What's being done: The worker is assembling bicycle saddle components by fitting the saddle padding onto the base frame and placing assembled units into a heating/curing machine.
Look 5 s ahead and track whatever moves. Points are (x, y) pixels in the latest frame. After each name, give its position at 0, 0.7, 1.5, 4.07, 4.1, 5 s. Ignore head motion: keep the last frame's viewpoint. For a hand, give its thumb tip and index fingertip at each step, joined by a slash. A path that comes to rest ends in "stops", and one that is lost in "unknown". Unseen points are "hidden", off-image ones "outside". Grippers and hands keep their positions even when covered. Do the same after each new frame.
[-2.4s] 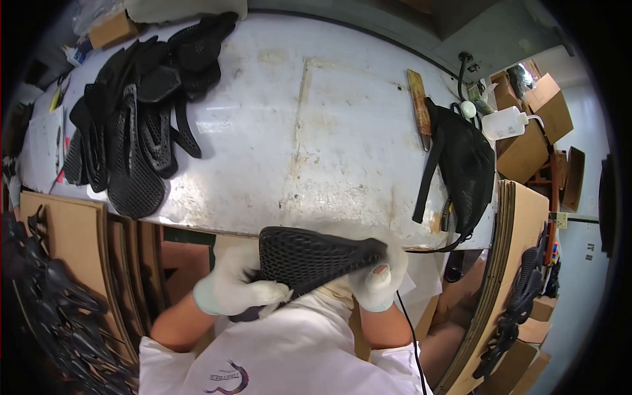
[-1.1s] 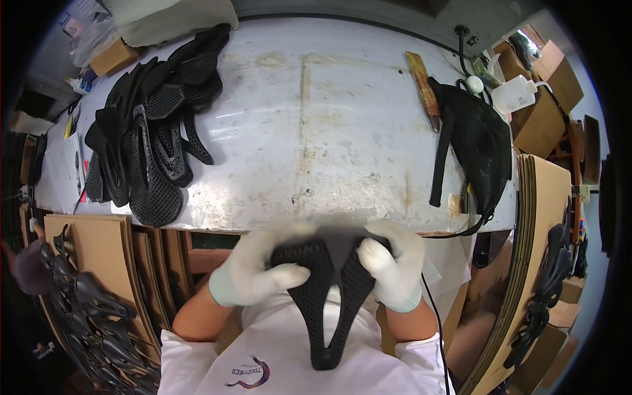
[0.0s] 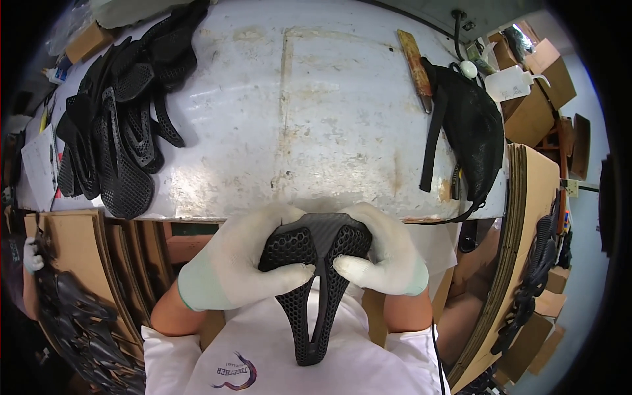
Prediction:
black honeycomb saddle padding: (121, 168) (121, 168) (121, 168) (121, 168) (121, 168) (117, 190)
left hand: (307, 275)/(300, 230) (317, 271)/(311, 224) (315, 250)/(304, 235) (196, 127)/(178, 93) (198, 125)/(178, 92) (137, 150)/(130, 134)
right hand: (336, 267)/(336, 221) (333, 259)/(337, 233) (337, 225)/(335, 238) (461, 209)/(459, 198) (443, 204)/(440, 195) (304, 180)/(306, 159)

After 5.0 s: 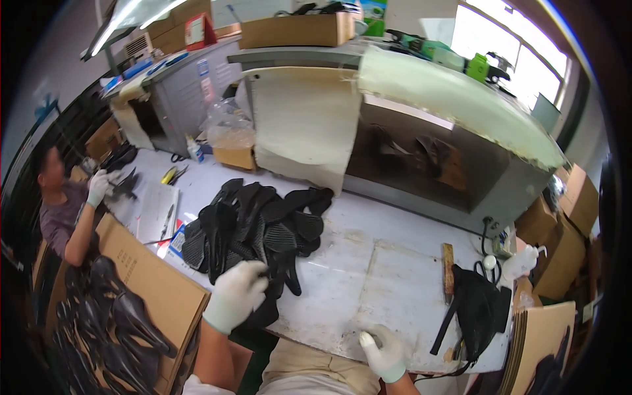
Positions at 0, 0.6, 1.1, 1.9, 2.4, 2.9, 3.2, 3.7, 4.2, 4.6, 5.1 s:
black honeycomb saddle padding: (263, 304) (390, 316) (434, 320) (430, 160) stops
black honeycomb saddle padding: (431, 154) (421, 154) (418, 169) (365, 290) (365, 290) (365, 290) (365, 290) (365, 290) (365, 290) (365, 290) (361, 293)
smooth black saddle base: (392, 148) (392, 148) (392, 148) (392, 148) (377, 155) (400, 270) (389, 284) (414, 294) (445, 321) (436, 339) (404, 345)
smooth black saddle base: (141, 322) (141, 322) (141, 322) (141, 322) (141, 322) (141, 322) (137, 322) (151, 298) (378, 198) (391, 151) (391, 151)
left hand: (269, 284)/(266, 271) (434, 190)/(430, 174) (430, 182)/(423, 161) (317, 325)/(312, 303) (311, 326)/(307, 310) (199, 336)/(190, 325) (123, 320)/(110, 310) (133, 280)/(117, 284) (352, 192)/(358, 198) (361, 201)/(368, 203) (335, 297)/(350, 291)
right hand: (359, 337)/(362, 325) (414, 340)/(408, 341) (466, 335)/(451, 332) (434, 179)/(429, 178) (394, 172)/(391, 172) (420, 293)/(408, 277) (415, 306)/(400, 289) (430, 319)/(420, 305) (433, 348)/(429, 337) (422, 364)/(419, 353) (386, 382)/(380, 371)

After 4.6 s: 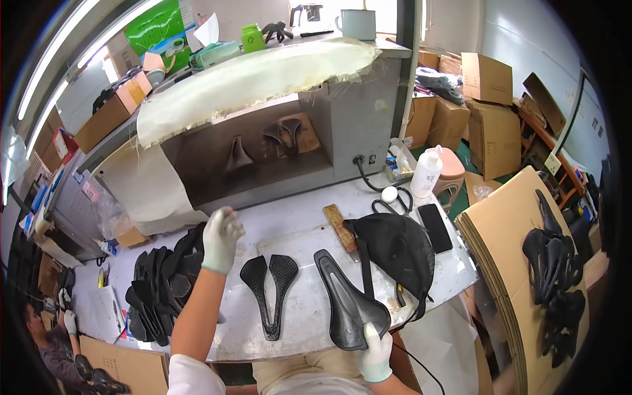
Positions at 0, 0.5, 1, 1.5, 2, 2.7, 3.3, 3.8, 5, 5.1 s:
black honeycomb saddle padding: (270, 289) (265, 293) (208, 309) (284, 324) (290, 327) (293, 336) (294, 345) (297, 347) stops
smooth black saddle base: (348, 304) (310, 326) (270, 337) (282, 332) (287, 333) (291, 342) (292, 355) stops
left hand: (223, 217)/(233, 213) (245, 307)/(251, 297) (208, 339)/(196, 326) (276, 344)/(269, 311) (279, 335)/(274, 306) (286, 348)/(279, 319) (287, 334)/(287, 303) (286, 324)/(288, 298) stops
right hand: (370, 326)/(363, 317) (344, 358)/(334, 350) outside (301, 340)/(295, 310) (303, 332)/(301, 308) (302, 347)/(300, 318) (302, 337)/(303, 313) (319, 389)/(306, 364) (318, 379)/(308, 368) (316, 377)/(308, 366)

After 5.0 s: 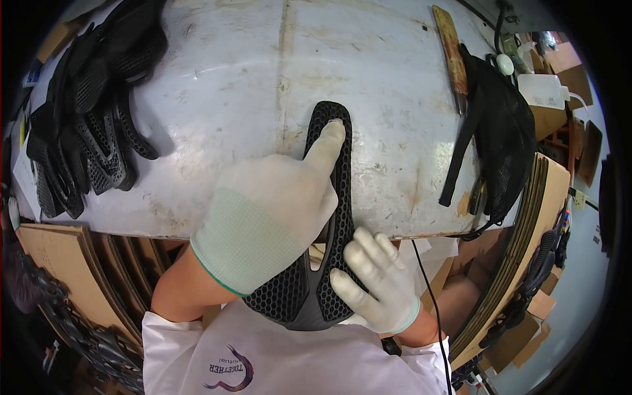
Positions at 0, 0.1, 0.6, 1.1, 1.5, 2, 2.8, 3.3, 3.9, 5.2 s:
black honeycomb saddle padding: (326, 235) (326, 234) (312, 235) (312, 235) (304, 233) (302, 228) (296, 234) (289, 292) (298, 309) (284, 324)
smooth black saddle base: (317, 254) (316, 253) (313, 245) (317, 243) (310, 241) (306, 238) (300, 243) (292, 298) (299, 314) (277, 292)
left hand: (312, 180)/(334, 132) (311, 179)/(332, 132) (276, 316)/(284, 253) (274, 322)/(283, 268) (264, 327)/(281, 271) (264, 287)/(275, 265) (262, 227)/(259, 167) (286, 295)/(277, 226) (291, 324)/(288, 252) (291, 335)/(293, 307)
right hand: (340, 293)/(331, 274) (341, 295)/(333, 274) (339, 302)/(334, 270) (350, 286)/(336, 267) (346, 285)/(332, 269) (343, 289)/(329, 272) (336, 284)/(321, 273) (333, 346)/(321, 325) (301, 326)/(296, 264) (291, 350)/(317, 326)

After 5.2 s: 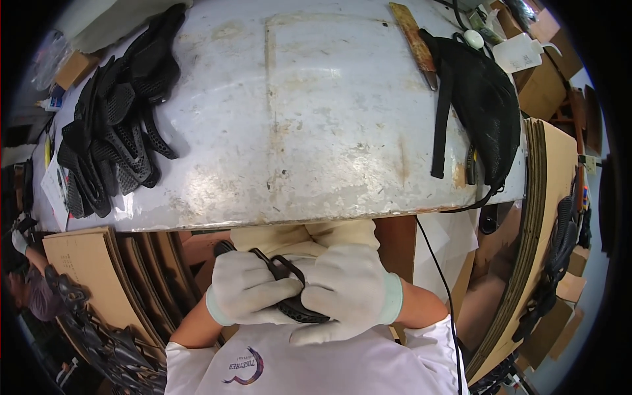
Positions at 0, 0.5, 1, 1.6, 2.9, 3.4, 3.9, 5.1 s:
black honeycomb saddle padding: (288, 302) (294, 303) (262, 292) (271, 293) (301, 255) (292, 253) (289, 249) (287, 230)
smooth black saddle base: (281, 272) (265, 265) (262, 269) (265, 275) (300, 213) (297, 204) (298, 202) (302, 191)
left hand: (298, 317)/(297, 285) (289, 301)/(297, 273) (128, 311)/(171, 266) (169, 296)/(222, 276) (270, 282)/(278, 246) (263, 275)/(273, 243) (272, 266)/(266, 240) (288, 241)/(248, 217)
right hand: (295, 328)/(321, 302) (293, 322)/(320, 298) (342, 317)/(360, 289) (360, 316)/(377, 290) (302, 270)/(358, 238) (311, 261)/(371, 242) (308, 262)/(367, 237) (306, 243)/(366, 216)

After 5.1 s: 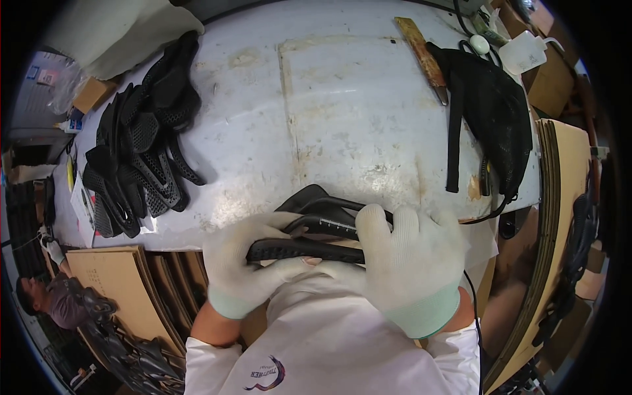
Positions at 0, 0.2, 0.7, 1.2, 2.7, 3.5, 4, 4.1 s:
black honeycomb saddle padding: (311, 251) (313, 249) (333, 220) (331, 222) (324, 317) (312, 304) (356, 270) (360, 264)
smooth black saddle base: (324, 215) (324, 214) (309, 215) (309, 223) (332, 287) (323, 272) (328, 243) (329, 238)
left hand: (313, 261)/(275, 241) (320, 266)/(280, 242) (317, 288)/(265, 180) (329, 311)/(321, 228) (310, 334)/(313, 304) (312, 321)/(313, 292) (344, 300)/(344, 261) (343, 299)/(345, 260)
right hand: (329, 262)/(383, 236) (335, 255)/(385, 235) (375, 238)/(366, 203) (355, 255)/(319, 258) (347, 338)/(353, 305) (339, 318)/(333, 291) (342, 283)/(360, 247) (348, 274)/(363, 242)

